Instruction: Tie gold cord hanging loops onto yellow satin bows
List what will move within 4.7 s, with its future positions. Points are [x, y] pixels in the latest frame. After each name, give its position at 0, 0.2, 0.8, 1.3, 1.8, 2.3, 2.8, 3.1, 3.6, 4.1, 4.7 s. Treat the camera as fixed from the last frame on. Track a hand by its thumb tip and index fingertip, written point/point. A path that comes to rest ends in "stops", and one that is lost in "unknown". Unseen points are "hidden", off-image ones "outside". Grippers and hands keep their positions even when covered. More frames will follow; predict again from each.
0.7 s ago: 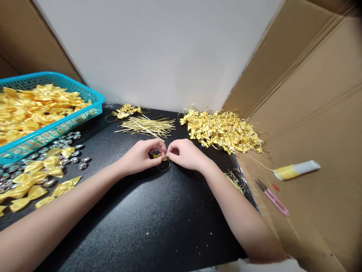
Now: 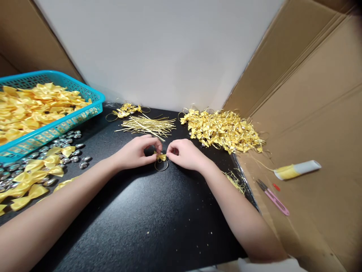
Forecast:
thin gold cord: [167, 165] [167, 164] [169, 157] [170, 150] [170, 149] [170, 149] [173, 147] [176, 145] [180, 144] stops
right hand: [169, 155]/[168, 158] [168, 154]/[168, 158] [172, 151]/[170, 155] [174, 149]/[173, 153] [174, 148]/[174, 152] [175, 147]/[174, 151] [179, 144]/[179, 148] [184, 141]/[183, 145] [190, 140]/[191, 144] [194, 139]/[196, 143] [189, 138]/[189, 142]

